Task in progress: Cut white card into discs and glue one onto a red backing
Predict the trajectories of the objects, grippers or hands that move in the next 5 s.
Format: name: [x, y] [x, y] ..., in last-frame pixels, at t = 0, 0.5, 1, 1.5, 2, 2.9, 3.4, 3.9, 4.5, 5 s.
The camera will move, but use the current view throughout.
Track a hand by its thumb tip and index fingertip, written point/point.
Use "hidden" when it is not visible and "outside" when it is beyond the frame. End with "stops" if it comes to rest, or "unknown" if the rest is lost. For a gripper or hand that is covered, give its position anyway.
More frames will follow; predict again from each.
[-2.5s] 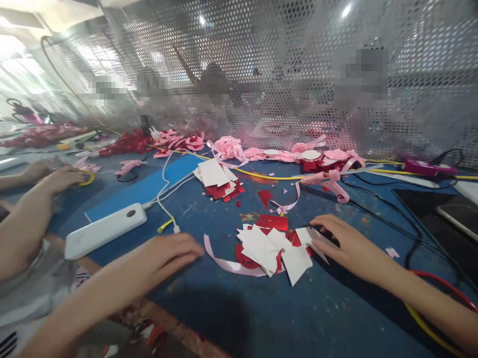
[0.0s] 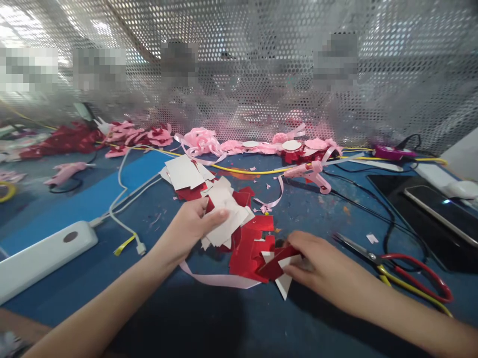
bunch of red and white card scraps: [243, 234] [263, 263] [256, 262] [261, 256] [262, 262] [246, 264] [247, 264] [248, 272] [245, 273] [277, 217]
left hand: [229, 213]/[227, 214] [251, 237]/[251, 234] [265, 292]/[255, 218] [265, 296]/[275, 246] [260, 286]/[271, 242] [246, 237]/[242, 214] [239, 231]/[242, 213] [231, 222]/[238, 214] [223, 214]/[233, 214] [242, 240]/[256, 236]
right hand: [287, 271]/[279, 266] [295, 284]/[289, 271] [270, 264]/[267, 236] [269, 223]/[261, 220] [261, 205]/[260, 210] [253, 256]/[252, 244] [252, 269]/[249, 234] [253, 278]/[244, 233] [248, 286]/[251, 250] [277, 216]/[279, 205]

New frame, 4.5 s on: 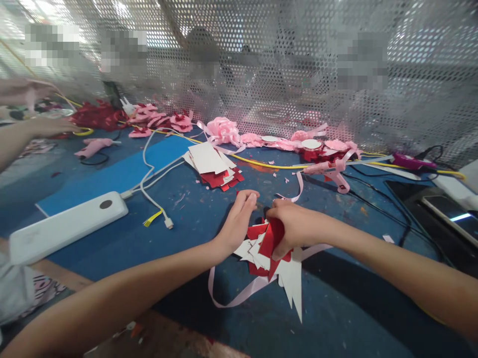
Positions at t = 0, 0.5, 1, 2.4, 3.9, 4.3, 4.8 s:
bunch of red and white card scraps: [269, 251] [310, 201] [394, 254] [379, 269] [381, 245] [384, 252] [398, 253]
left hand: [253, 195]/[260, 198] [278, 217]/[284, 217] [257, 246]/[268, 233] [291, 254]/[290, 260] outside/[465, 334] [392, 258]/[376, 249] [398, 274]/[387, 275]
right hand: [274, 262]/[275, 232] [313, 198]/[310, 191] [403, 262]/[400, 251] [420, 290]/[384, 274] [396, 248]/[381, 231] [385, 252]/[389, 235] [386, 253]/[378, 232]

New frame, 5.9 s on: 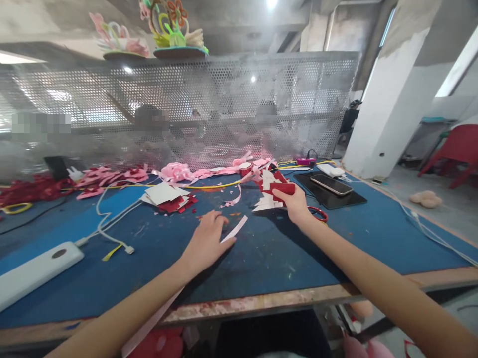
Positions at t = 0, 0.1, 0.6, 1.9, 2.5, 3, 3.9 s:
bunch of red and white card scraps: [273, 189] [272, 190] [268, 196] [257, 212] [256, 212] [254, 211] [248, 205]
long pink ribbon strip: [202, 265] [202, 261] [204, 215] [194, 226] stops
left hand: [234, 236]/[230, 228] [224, 243]/[221, 241] [243, 193]/[244, 190] [244, 204]/[241, 199] [249, 198]/[255, 203] unknown
right hand: [273, 191]/[281, 185] [274, 191]/[282, 187] [270, 197]/[276, 190] [267, 208]/[265, 201] [269, 190]/[260, 204] [265, 192]/[261, 203] [259, 189]/[257, 199]

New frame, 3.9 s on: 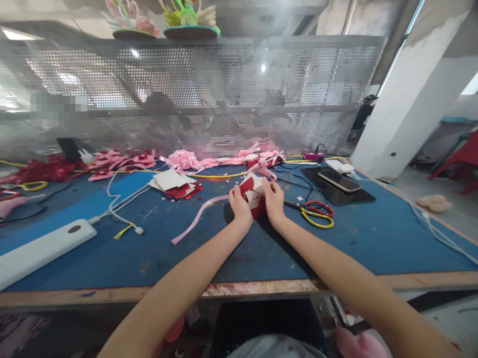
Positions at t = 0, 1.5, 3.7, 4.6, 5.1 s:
bunch of red and white card scraps: [254, 194] [265, 187] [257, 191] [249, 192] [252, 190]
left hand: [237, 185]/[240, 190] [261, 182]/[255, 181] unknown
right hand: [265, 179]/[262, 189] [286, 170]/[276, 184] [258, 181]/[257, 186] [248, 193]/[243, 184] [256, 194]/[255, 183]

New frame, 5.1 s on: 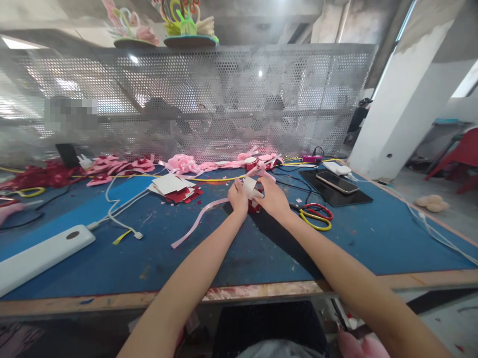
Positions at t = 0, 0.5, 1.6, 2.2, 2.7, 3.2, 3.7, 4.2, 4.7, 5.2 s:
bunch of red and white card scraps: [252, 193] [251, 194] [253, 199] [255, 195] [258, 198] [257, 197] [262, 197] [264, 202] [268, 198] [268, 196]
left hand: [236, 178]/[245, 187] [232, 178]/[245, 187] [244, 179]/[246, 187] [243, 182]/[244, 187] [245, 184]/[250, 192] [239, 194]/[239, 186] [258, 180]/[258, 188] [258, 180]/[260, 193] [259, 180]/[259, 194] [256, 179]/[254, 195]
right hand: [256, 197]/[255, 186] [252, 204]/[257, 206] [253, 216]/[255, 203] [261, 191]/[260, 186] [263, 183]/[263, 189] [270, 182]/[272, 179] [264, 180]/[264, 179] [264, 187]/[266, 187] [270, 181]/[273, 180] [275, 173]/[276, 172]

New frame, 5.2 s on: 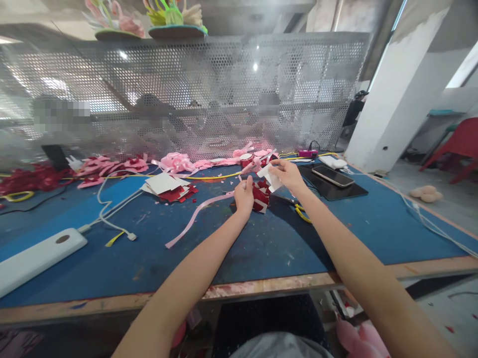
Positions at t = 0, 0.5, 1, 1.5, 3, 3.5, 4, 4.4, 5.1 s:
bunch of red and white card scraps: [262, 193] [261, 193] [258, 197] [258, 198] [246, 194] [255, 191] stops
left hand: [250, 176]/[248, 192] [249, 176]/[252, 187] [246, 175]/[251, 188] [246, 175]/[247, 191] [236, 176]/[240, 177] [244, 176]/[248, 183] [231, 177]/[234, 178] [237, 175]/[241, 178] [251, 175]/[251, 185]
right hand: [269, 169]/[270, 167] [266, 176]/[268, 178] [257, 193]/[256, 195] [251, 197]/[254, 197] [244, 182]/[250, 181] [256, 178]/[261, 184] [258, 177]/[260, 175] [261, 177]/[260, 174] [251, 178]/[257, 179]

